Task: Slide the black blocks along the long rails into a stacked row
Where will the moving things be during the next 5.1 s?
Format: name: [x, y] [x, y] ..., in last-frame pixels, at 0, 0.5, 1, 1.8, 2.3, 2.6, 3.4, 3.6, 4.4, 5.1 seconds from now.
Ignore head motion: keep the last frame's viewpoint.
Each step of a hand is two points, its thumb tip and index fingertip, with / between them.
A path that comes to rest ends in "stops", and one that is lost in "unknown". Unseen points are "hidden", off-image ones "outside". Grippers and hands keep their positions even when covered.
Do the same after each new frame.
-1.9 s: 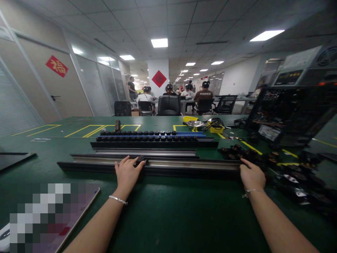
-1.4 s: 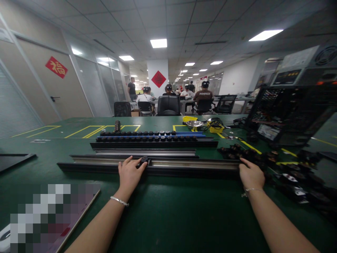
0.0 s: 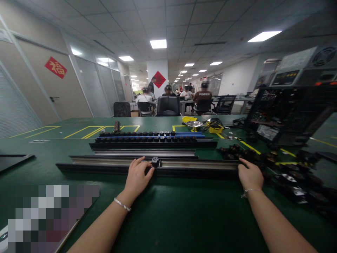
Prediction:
small black block: [155, 162] [160, 162] [164, 162] [172, 162] [173, 162] [176, 161] [183, 162] [184, 162] [192, 162] [197, 162]
left hand: [152, 168]/[152, 167] [156, 172]/[156, 166] [159, 173]/[162, 167] [166, 174]/[169, 168] [168, 175]/[171, 166] [168, 174]/[169, 165] [166, 177]/[169, 163] stops
right hand: [241, 166]/[238, 160] [231, 163]/[228, 156] [194, 165]/[193, 159] [174, 166]/[173, 158] [172, 168]/[169, 157] [170, 170]/[168, 163] [175, 169]/[175, 165] [176, 169]/[176, 165] [186, 163]/[185, 156] [196, 163]/[195, 159]

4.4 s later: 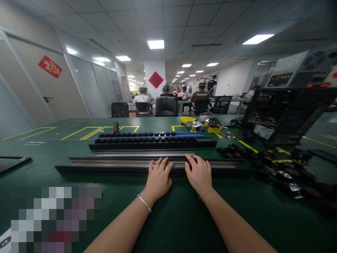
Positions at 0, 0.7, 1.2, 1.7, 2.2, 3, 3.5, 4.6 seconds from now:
small black block: [193, 161] [199, 161] [209, 161] [215, 161] [216, 161] [227, 160] [233, 159] [251, 161]
right hand: [188, 163]/[187, 155] [197, 162]/[196, 158] [208, 162]/[206, 159] [212, 162]/[213, 155] [213, 163]/[214, 155] [224, 162]/[226, 156] [229, 162]/[230, 156] [244, 161]/[247, 157]

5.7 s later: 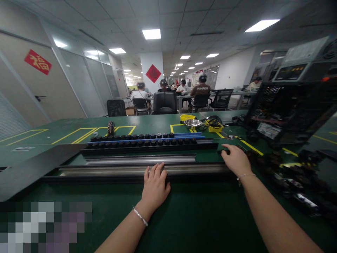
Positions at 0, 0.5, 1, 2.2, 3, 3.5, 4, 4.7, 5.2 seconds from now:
long empty metal rail: [147, 173] [147, 173] [153, 166] [151, 160] stops
long black rail with row of blocks: [148, 147] [149, 146] [150, 141] [147, 180] [139, 178] [136, 182] [141, 178] [141, 179] [135, 179]
small black block: hidden hidden hidden [231, 176] [210, 172] [209, 181] [208, 177] [203, 176] [198, 178]
left hand: [167, 182]/[168, 175] [168, 180]/[168, 173] [168, 173]/[168, 167] [172, 195]/[169, 183] [164, 191]/[157, 187] [159, 208]/[154, 193] [178, 183]/[177, 169] [190, 184]/[185, 168] [187, 184]/[183, 171]
right hand: [223, 150]/[221, 145] [199, 147]/[200, 146] [201, 136]/[203, 137] [242, 187]/[240, 186] [220, 181]/[220, 182] [220, 192]/[220, 192] [211, 183]/[216, 187] [203, 183]/[207, 183] [199, 187]/[201, 182]

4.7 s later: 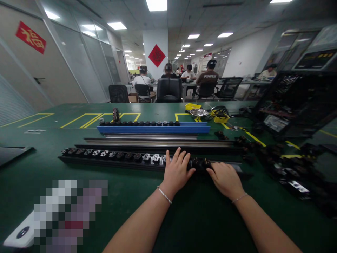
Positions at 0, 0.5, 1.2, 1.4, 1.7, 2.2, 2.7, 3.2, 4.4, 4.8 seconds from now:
long black rail with row of blocks: [150, 162] [144, 162] [140, 166] stops
left hand: [195, 169]/[191, 155] [192, 168]/[189, 157] [196, 170]/[197, 159] [195, 170]/[196, 159] [195, 172]/[197, 160] [192, 172]/[197, 163] [192, 172]/[198, 168] stops
right hand: [206, 169]/[210, 169] [203, 172]/[204, 168] [202, 163]/[200, 157] [200, 164]/[200, 159] [200, 164]/[200, 160] [201, 164]/[201, 159] [201, 164]/[202, 160] [202, 164]/[203, 160] [208, 165]/[209, 160] [210, 164]/[211, 156]

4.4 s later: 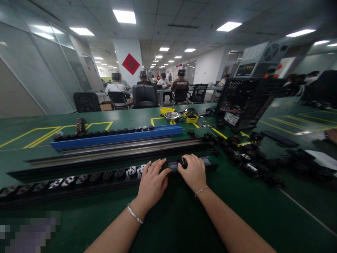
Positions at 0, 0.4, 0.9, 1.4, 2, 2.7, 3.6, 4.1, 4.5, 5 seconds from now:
small black block: [184, 163] [185, 162] [188, 161] [189, 161] [191, 161] [194, 160] [197, 160] [200, 160] [202, 159] [204, 158]
right hand: [181, 164]/[182, 159] [183, 163]/[184, 155] [185, 163]/[187, 156] [187, 162]/[188, 156] [188, 162]/[189, 156] [191, 162]/[192, 156] [194, 161]/[196, 156] [196, 161]/[197, 156] [198, 160]/[200, 155] [201, 160]/[201, 153]

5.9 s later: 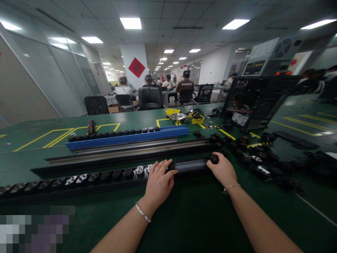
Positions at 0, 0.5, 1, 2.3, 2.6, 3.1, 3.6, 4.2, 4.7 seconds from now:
small black block: [215, 159] [217, 159] [219, 159] [223, 158] [224, 158] [226, 157] [230, 157] [232, 158] hidden
left hand: [170, 176]/[178, 172] [171, 176]/[178, 172] [171, 176]/[178, 172] [171, 176]/[178, 172] [171, 176]/[178, 172] [170, 176]/[178, 172] [170, 176]/[177, 172] [170, 175]/[176, 167] [165, 170]/[166, 164]
right hand: [210, 160]/[212, 154] [212, 160]/[214, 155] [214, 160]/[214, 155] [217, 160]/[218, 154] [218, 159]/[219, 154] [220, 159]/[221, 154] [224, 159]/[225, 155] [230, 160]/[229, 155] [218, 157]/[215, 148]

